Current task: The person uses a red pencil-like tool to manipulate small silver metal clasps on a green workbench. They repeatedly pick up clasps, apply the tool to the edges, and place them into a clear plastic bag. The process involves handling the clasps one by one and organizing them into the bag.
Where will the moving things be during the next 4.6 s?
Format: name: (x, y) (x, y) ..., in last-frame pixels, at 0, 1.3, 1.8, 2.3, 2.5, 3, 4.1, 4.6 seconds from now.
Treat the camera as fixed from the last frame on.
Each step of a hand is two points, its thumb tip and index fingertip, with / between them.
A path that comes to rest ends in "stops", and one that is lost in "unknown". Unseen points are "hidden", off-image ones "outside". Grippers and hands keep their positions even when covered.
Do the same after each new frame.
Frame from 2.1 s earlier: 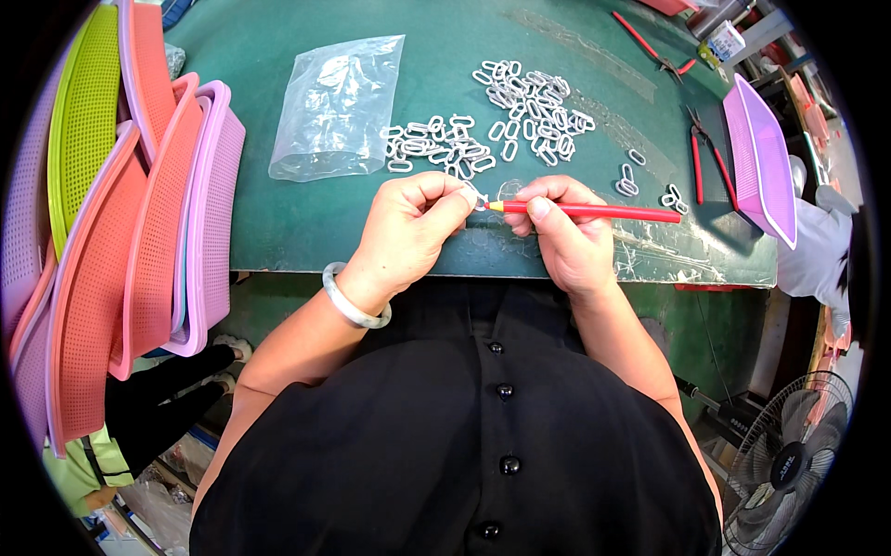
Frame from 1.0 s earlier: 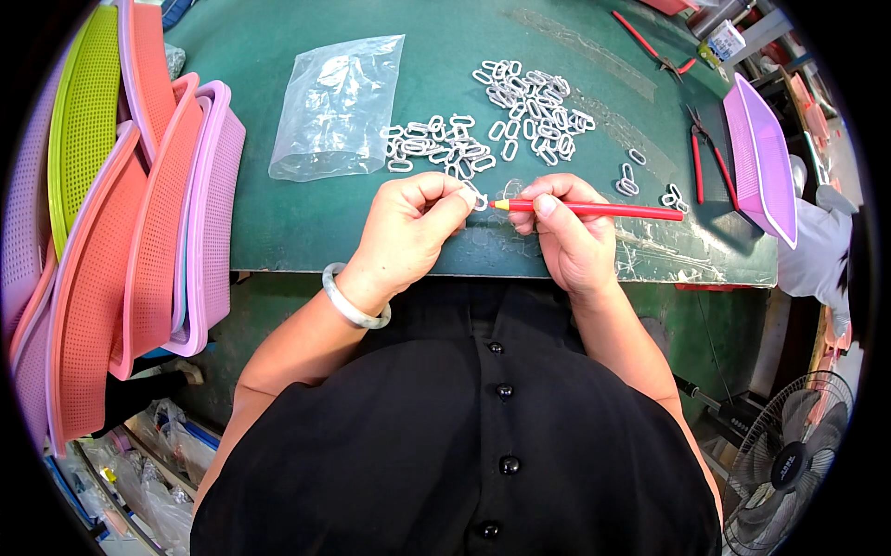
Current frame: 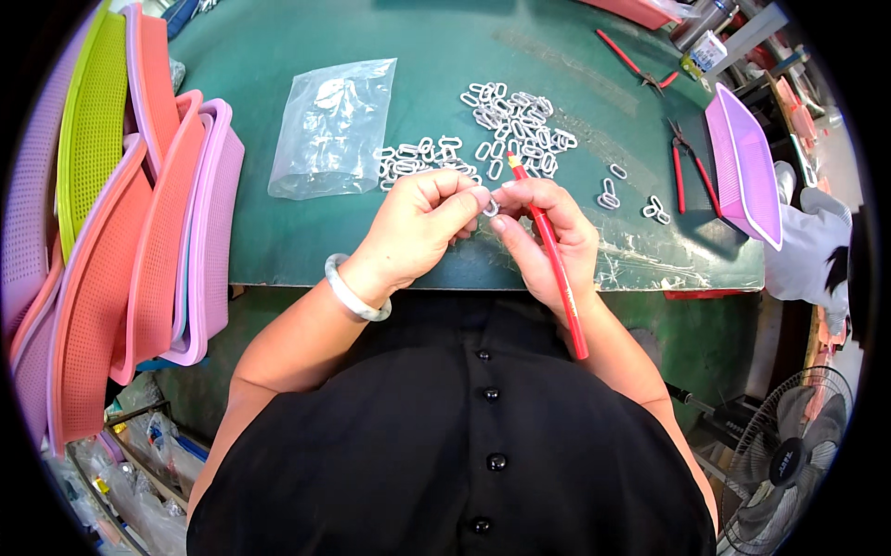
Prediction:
left hand: (483, 194)/(489, 210) (481, 198)/(490, 208) (481, 202)/(490, 206) (484, 205)/(488, 208) (483, 205)/(489, 210) (481, 212)/(487, 219) stops
right hand: (498, 222)/(507, 193) (500, 219)/(512, 174) (500, 217)/(516, 173) (504, 218)/(517, 174) (504, 219)/(519, 174) (505, 217)/(515, 170) stops

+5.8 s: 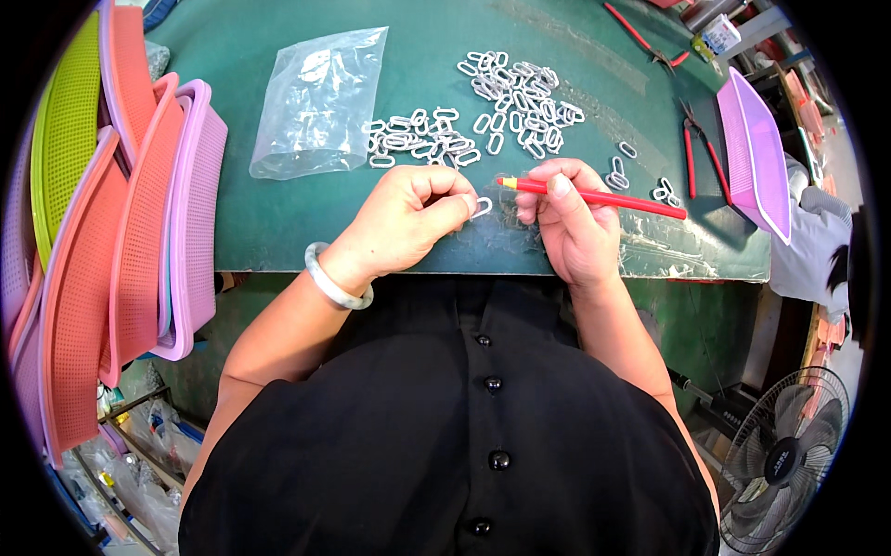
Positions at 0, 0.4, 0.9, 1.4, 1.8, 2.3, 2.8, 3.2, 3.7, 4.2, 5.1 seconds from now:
silver oval metal clasp: (479, 207) (480, 209) (480, 210) (480, 208) (480, 210) (479, 210) (479, 210) (479, 210) (475, 191) (471, 176) hidden
right hand: (559, 177)/(539, 175) (548, 183)/(533, 187) (541, 184)/(527, 190) (541, 186)/(529, 192) (542, 181)/(530, 187) (543, 181)/(531, 190) (548, 177)/(534, 186) (538, 182)/(527, 191) (567, 170)/(550, 176) stops

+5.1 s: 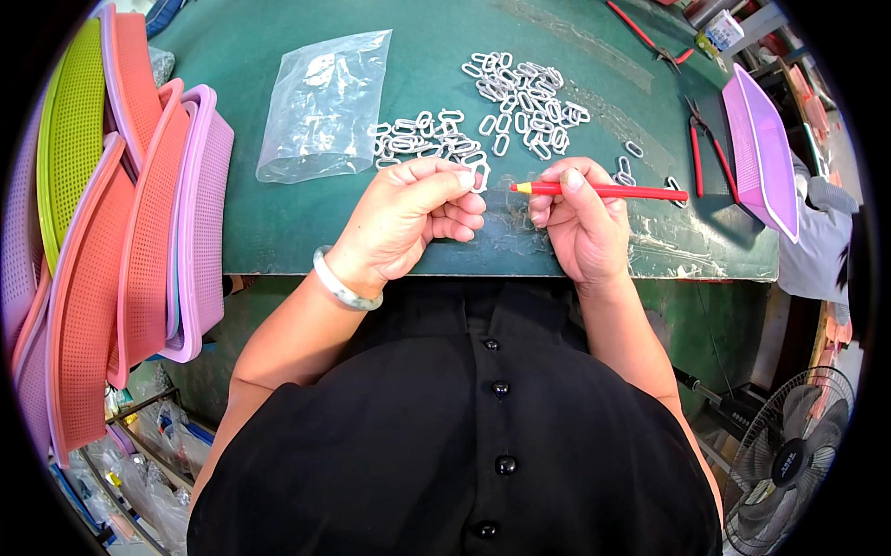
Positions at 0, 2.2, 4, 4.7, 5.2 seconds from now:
right hand: (572, 173)/(555, 177) (549, 181)/(535, 177) (571, 170)/(549, 166) (573, 170)/(543, 157) (569, 175)/(539, 158)

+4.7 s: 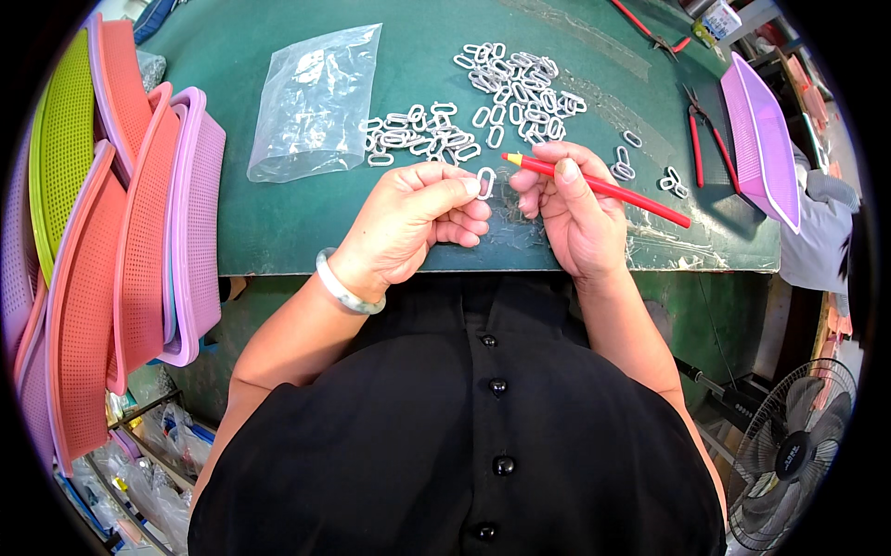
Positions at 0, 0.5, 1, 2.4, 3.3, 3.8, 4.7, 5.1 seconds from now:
red grease pencil: (597, 186) (596, 189) (593, 191) hidden (592, 193) (594, 196) (596, 201) (684, 223)
silver oval metal clasp: (485, 185) (484, 184) hidden hidden (490, 187) (490, 189) (485, 194) (588, 230)

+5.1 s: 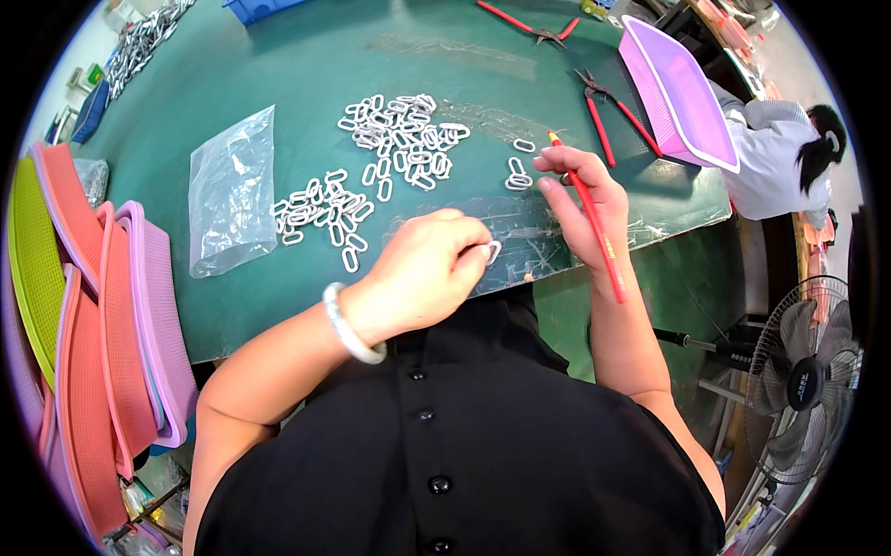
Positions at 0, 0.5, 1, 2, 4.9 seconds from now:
red grease pencil: (592, 213) (532, 218) (518, 231) (474, 253) (468, 260)
silver oval metal clasp: (491, 252) (512, 219) (503, 223) (503, 223) hidden
silver oval metal clasp: hidden hidden (490, 182) (447, 207) (439, 212)
left hand: (482, 249)/(482, 247) (503, 221)/(502, 212) (475, 190)/(486, 173) (428, 209)/(443, 200) (419, 210)/(435, 206)
right hand: (543, 185)/(546, 155) (536, 194)/(530, 170) (509, 197)/(514, 169) (462, 222)/(470, 191) (454, 232)/(462, 196)

